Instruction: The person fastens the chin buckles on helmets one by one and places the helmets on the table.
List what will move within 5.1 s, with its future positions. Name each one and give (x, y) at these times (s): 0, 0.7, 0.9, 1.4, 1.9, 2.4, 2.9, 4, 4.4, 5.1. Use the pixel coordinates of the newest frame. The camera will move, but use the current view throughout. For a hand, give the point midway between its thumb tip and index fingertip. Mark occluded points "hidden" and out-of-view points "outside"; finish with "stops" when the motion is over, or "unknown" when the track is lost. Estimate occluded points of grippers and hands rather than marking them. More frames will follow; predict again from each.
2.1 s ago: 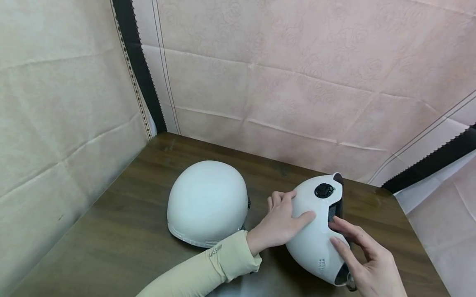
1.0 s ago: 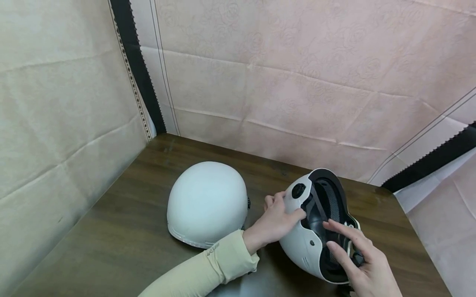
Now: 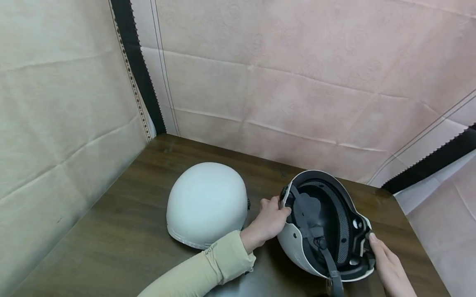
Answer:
left hand: (284, 204) (285, 192) (311, 207) (330, 262) (337, 239) (331, 207) (321, 195) (331, 212) (333, 214) (330, 210)
right hand: (370, 235) (378, 245) (386, 249) (424, 241) (410, 231) (373, 224) (373, 222) (354, 219) (347, 219) (343, 218)

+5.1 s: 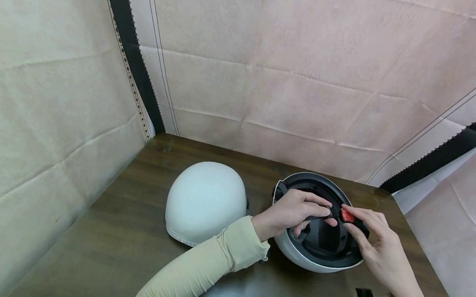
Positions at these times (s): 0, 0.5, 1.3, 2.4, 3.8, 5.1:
left hand: (329, 210) (332, 217) (326, 220) (324, 210) (280, 203) (281, 207)
right hand: (342, 217) (341, 220) (336, 225) (356, 215) unknown

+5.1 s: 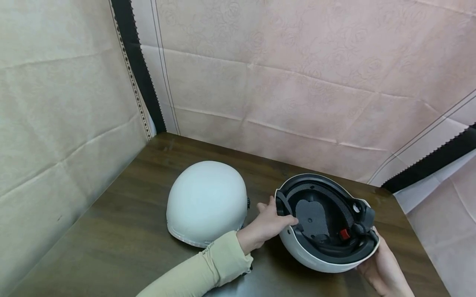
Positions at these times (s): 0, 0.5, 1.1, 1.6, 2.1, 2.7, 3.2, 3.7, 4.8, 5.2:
white helmet with chin strap: (326, 224) (330, 226) (333, 226) (334, 226) (333, 226) (335, 228) (333, 228) (334, 230) (332, 229) (330, 228)
left hand: (282, 207) (284, 210) (291, 221) (290, 218) (291, 222) (290, 225) (288, 223) (291, 228) (336, 235) (335, 239)
right hand: (360, 226) (368, 224) (372, 226) (372, 230) (369, 224) (376, 223) (372, 226) (374, 223) (370, 231) (371, 231)

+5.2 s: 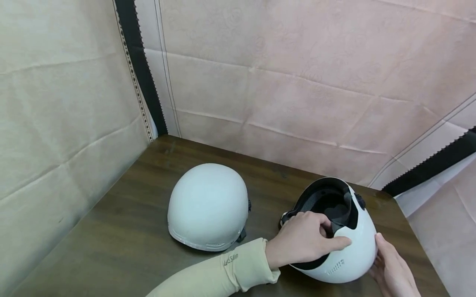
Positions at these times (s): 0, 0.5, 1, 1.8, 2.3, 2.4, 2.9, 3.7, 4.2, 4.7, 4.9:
white helmet with chin strap: (332, 230) (332, 227) (334, 225) (340, 226) (341, 226) (342, 225) (343, 226) (340, 224) stops
left hand: (337, 241) (333, 240) (329, 236) (316, 215) (330, 226) (330, 229) (330, 228) (328, 226) (325, 222) stops

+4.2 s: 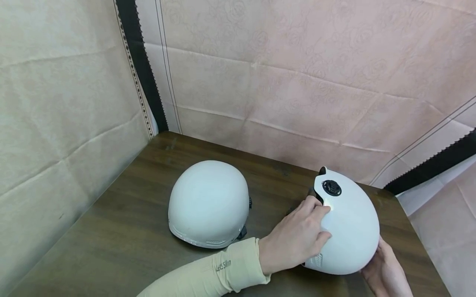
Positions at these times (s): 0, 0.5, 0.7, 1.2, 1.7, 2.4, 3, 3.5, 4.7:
white helmet with chin strap: (341, 224) (340, 223) (340, 223) (339, 223) (338, 223) (335, 222) (330, 220) (326, 221) (323, 224)

